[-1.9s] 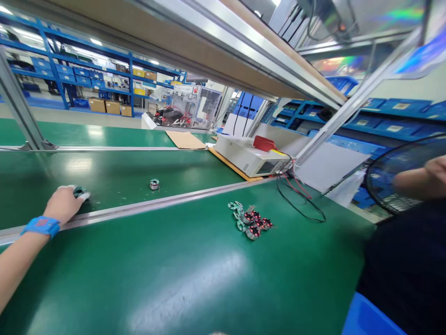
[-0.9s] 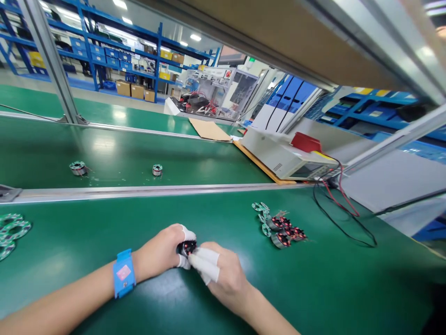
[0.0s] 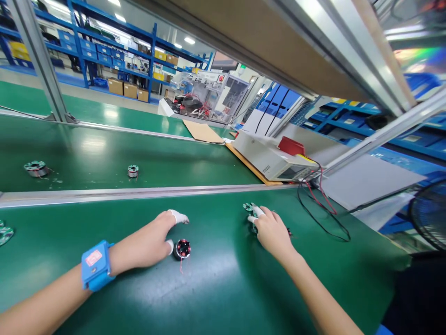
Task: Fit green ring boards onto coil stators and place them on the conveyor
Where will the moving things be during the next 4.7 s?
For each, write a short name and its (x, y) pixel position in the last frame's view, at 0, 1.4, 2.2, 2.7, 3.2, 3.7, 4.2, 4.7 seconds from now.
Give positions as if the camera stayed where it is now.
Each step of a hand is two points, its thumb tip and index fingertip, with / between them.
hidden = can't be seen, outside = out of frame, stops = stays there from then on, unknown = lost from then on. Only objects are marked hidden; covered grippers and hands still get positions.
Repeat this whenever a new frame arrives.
copper coil stator: (183, 248) (180, 249) (191, 250) (189, 249) (146, 213) (98, 171) stops
green ring board: (250, 208) (181, 243) (196, 246) (194, 246) (133, 202) (81, 165) stops
green ring board: hidden hidden hidden hidden hidden (248, 206) (248, 206) (227, 212)
left hand: (163, 245)/(188, 224) (185, 259)/(175, 251) (178, 260)/(185, 265) (181, 252)/(185, 242) (132, 183)/(129, 170) (192, 268)/(198, 243) (181, 260)/(188, 259) (172, 249)/(195, 232)
right hand: (262, 227)/(251, 224) (187, 255)/(183, 237) (187, 259)/(181, 241) (250, 291)/(242, 299) unknown

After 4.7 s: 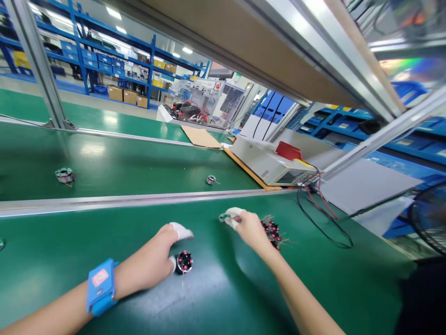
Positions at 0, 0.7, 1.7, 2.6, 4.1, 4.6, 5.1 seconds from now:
copper coil stator: (184, 262) (184, 260) (181, 260) (191, 266) (78, 169) outside outside
green ring board: (226, 218) (196, 250) (187, 257) (192, 260) (78, 165) outside outside
panel of green ring boards: hidden hidden hidden hidden hidden outside (158, 232)
left hand: (170, 258)/(193, 240) (190, 278)/(178, 260) (185, 272)/(176, 262) (178, 275)/(183, 286) (98, 167)/(90, 173) (3, 280)/outside (170, 246)/(164, 222)
right hand: (228, 221)/(224, 217) (194, 258)/(192, 245) (190, 269)/(184, 249) (201, 284)/(201, 299) unknown

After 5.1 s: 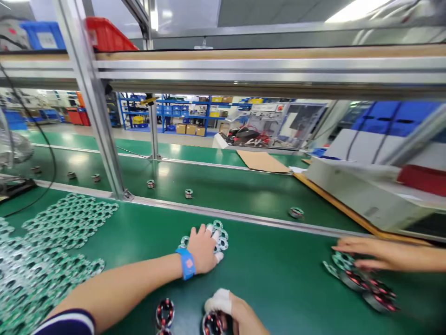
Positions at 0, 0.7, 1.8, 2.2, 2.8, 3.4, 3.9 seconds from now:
copper coil stator: (213, 325) (217, 294) (221, 284) (224, 280) stops
green ring board: hidden hidden hidden (336, 268) (236, 260) (230, 272) (225, 271)
panel of green ring boards: (213, 238) (258, 244) stops
left hand: (223, 254)/(218, 234) (203, 299)/(219, 285) (214, 296)/(230, 285) (216, 286)/(235, 276) (231, 256)/(231, 268) (229, 295)/(219, 276) (226, 293)/(216, 279)
right hand: (215, 333)/(209, 312) (215, 312)/(215, 290) (217, 329)/(211, 331) (342, 281)/(323, 266) (240, 261)/(235, 250) (229, 281)/(231, 269) (231, 277)/(227, 265)

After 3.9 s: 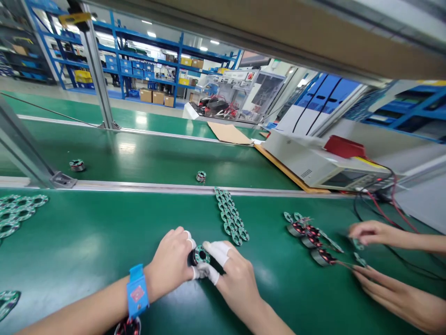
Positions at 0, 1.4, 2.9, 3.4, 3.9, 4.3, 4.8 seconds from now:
copper coil stator: (197, 257) (205, 258) (121, 173) (103, 171) stops
copper coil stator: (128, 328) hidden hidden hidden (194, 249) (196, 251) (196, 255)
green ring board: (201, 255) (207, 256) hidden (102, 167) stops
left hand: (200, 268)/(190, 257) (194, 265)/(198, 273) (152, 178)/(152, 168) unknown

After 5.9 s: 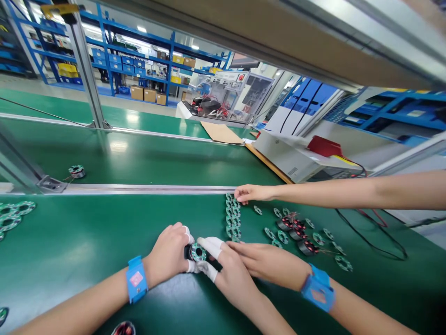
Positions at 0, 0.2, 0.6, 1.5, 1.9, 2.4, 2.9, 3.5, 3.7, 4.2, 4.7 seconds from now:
copper coil stator: (192, 252) (192, 253) (192, 253) (202, 256) (205, 258) (209, 259) (164, 187) (112, 171) stops
copper coil stator: (123, 329) (123, 329) (123, 329) (123, 329) (123, 329) (123, 329) (123, 329) (202, 247) (200, 248) stops
green ring board: (199, 252) (199, 251) (199, 251) (206, 256) (210, 257) (216, 258) (165, 183) (111, 168) stops
left hand: (198, 266)/(188, 255) (198, 267)/(188, 254) (196, 266)/(188, 255) (188, 259)/(196, 260) (190, 268)/(189, 272) (189, 269)/(189, 272) (168, 196)/(166, 195) (196, 263)/(218, 235) (199, 261)/(215, 247) (202, 265)/(200, 253) (196, 258)/(195, 255)
right hand: (202, 262)/(195, 241) (204, 260)/(195, 240) (200, 260)/(192, 237) (203, 266)/(194, 242) (201, 269)/(192, 247) (199, 266)/(190, 246) outside/(136, 328) (211, 259)/(203, 235) (203, 261)/(195, 240) (210, 253)/(196, 251) (210, 258)/(198, 264)

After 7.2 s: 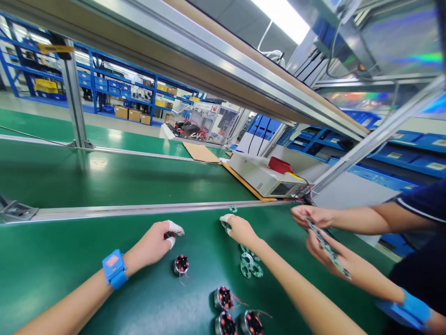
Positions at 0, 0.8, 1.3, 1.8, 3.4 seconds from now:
green ring board: (226, 224) (202, 251) (257, 302) hidden (183, 262)
left hand: (171, 239)/(184, 236) (199, 251)/(192, 265) (182, 251)/(186, 243) (190, 265)/(183, 257) (180, 276)/(175, 268)
right hand: (227, 229)/(217, 221) (197, 264)/(195, 241) (271, 311)/(247, 286) unknown

